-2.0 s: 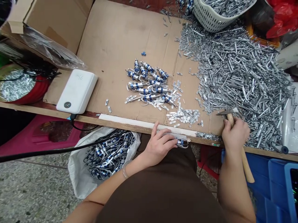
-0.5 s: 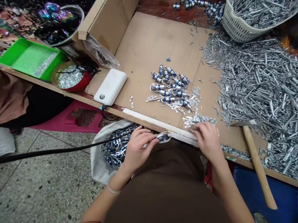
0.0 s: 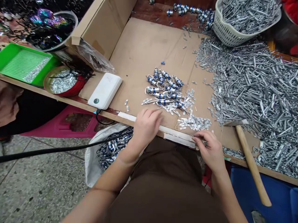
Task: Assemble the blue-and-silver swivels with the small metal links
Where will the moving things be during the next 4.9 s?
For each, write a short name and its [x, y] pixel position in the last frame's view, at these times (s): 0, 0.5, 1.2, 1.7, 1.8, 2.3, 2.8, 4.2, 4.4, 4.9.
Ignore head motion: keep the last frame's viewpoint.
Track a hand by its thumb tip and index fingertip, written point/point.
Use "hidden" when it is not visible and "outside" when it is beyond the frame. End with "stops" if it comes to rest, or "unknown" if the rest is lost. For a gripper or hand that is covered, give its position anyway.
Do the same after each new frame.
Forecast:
wooden-handled hammer: [250, 159] [250, 159] [250, 159] [250, 159] [250, 159] [250, 159] [250, 159] [251, 156] [248, 160] [223, 180]
blue-and-silver swivel: [160, 96] [163, 100] [185, 141] [189, 142] [189, 144] [186, 151] stops
left hand: [161, 116]/[162, 112] [164, 110]/[165, 105] [184, 146]/[185, 142] [187, 145]/[187, 143] [188, 146]/[188, 143] [186, 155]/[187, 145] [184, 149]/[186, 144] [185, 149]/[186, 147] [185, 149]/[186, 147] [185, 148]/[182, 149]
right hand: [196, 137]/[195, 138] [201, 137]/[199, 137] [193, 147]/[189, 142] [196, 147]/[194, 145] [195, 147]/[194, 145] [190, 147]/[189, 149] [191, 128]/[191, 128] [228, 133]/[243, 130] [238, 135]/[240, 132] [199, 161]/[197, 145]

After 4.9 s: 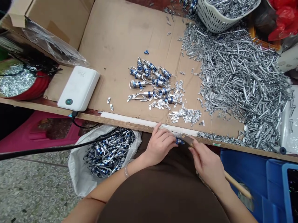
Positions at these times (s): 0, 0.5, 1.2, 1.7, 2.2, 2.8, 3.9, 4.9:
wooden-handled hammer: [214, 166] [239, 147] [232, 140] stops
blue-and-silver swivel: [179, 142] [180, 142] [171, 143] [180, 138] [179, 142] [177, 145] [180, 140] [180, 139]
left hand: [178, 141]/[175, 142] [178, 142]/[179, 141] [168, 147]/[170, 142] [177, 139]/[176, 139] [178, 141]/[177, 142] [174, 144]/[179, 140] [175, 142]/[179, 141] [175, 141]/[178, 140]
right hand: [192, 151]/[189, 137] [227, 125]/[232, 116] [173, 132]/[172, 133] [186, 142]/[186, 136] [184, 140]/[182, 140] [186, 141]/[183, 142] [183, 135]/[183, 136] [187, 137]/[182, 134]

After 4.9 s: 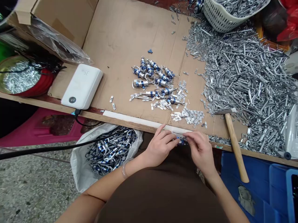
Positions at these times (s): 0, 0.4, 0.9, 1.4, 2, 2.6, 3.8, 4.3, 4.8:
wooden-handled hammer: [235, 143] [235, 143] [236, 143] [215, 168] [241, 145] [235, 143] stops
left hand: [177, 142]/[179, 141] [176, 142]/[179, 143] [176, 142]/[179, 143] [176, 142]/[179, 143] [177, 143]/[181, 142] [180, 142]/[181, 135] [181, 149]/[182, 140] [180, 144]/[180, 138] [181, 144]/[181, 139]
right hand: [188, 138]/[184, 136] [183, 137]/[183, 138] [224, 121]/[235, 119] [195, 154]/[192, 141] [231, 123]/[237, 114] [185, 130]/[184, 131] [185, 139]/[185, 141] unknown

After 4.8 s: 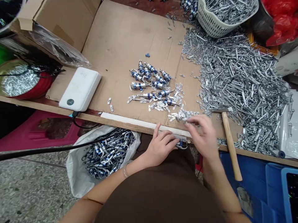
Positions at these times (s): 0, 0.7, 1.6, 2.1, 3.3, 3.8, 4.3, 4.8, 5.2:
wooden-handled hammer: [230, 142] [230, 142] [230, 142] [222, 163] [238, 141] [240, 143] stops
blue-and-silver swivel: [180, 144] [180, 143] [180, 143] [180, 143] [125, 147] hidden hidden hidden hidden
blue-and-silver swivel: [169, 102] [169, 102] [169, 102] [169, 102] [169, 102] [166, 110] [163, 118] [172, 137] [180, 138]
left hand: [178, 145]/[178, 140] [179, 145]/[177, 143] [178, 145]/[178, 143] [177, 144]/[177, 143] [125, 149]/[126, 150] [171, 108]/[179, 101] [161, 122]/[160, 120] [173, 141]/[175, 135] [177, 142]/[176, 141]

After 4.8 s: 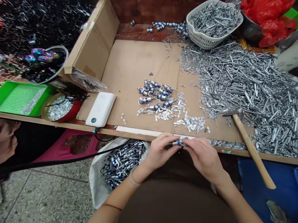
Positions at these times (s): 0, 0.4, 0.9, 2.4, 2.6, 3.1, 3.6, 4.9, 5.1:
wooden-handled hammer: [250, 146] [250, 146] [250, 146] [250, 146] [250, 146] [250, 146] [250, 146] [251, 152] [247, 149]
blue-and-silver swivel: [178, 143] [186, 144] [186, 151] [188, 151] stops
left hand: [179, 147]/[181, 141] [183, 148]/[182, 147] [184, 151]/[183, 151] [188, 151]/[185, 145] [187, 151]/[185, 146] [186, 152]/[185, 150] stops
right hand: [187, 148]/[181, 141] [193, 148]/[191, 147] [191, 150]/[189, 151] [190, 135]/[190, 135] [189, 128]/[190, 129] [187, 144]/[186, 148] [204, 129]/[209, 128] [231, 130]/[233, 120] [213, 128]/[211, 124]

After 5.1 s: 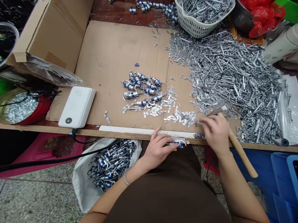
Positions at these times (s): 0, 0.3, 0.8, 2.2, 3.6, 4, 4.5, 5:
wooden-handled hammer: [235, 142] [235, 142] [235, 142] [235, 142] [234, 154] [217, 169] [241, 144] [235, 141]
right hand: [204, 122]/[202, 118] [189, 131]/[189, 132] [187, 146]/[186, 142] [185, 122]/[183, 123] [216, 127]/[214, 123] [190, 151]/[185, 141] [223, 121]/[226, 111] [190, 124]/[188, 125]

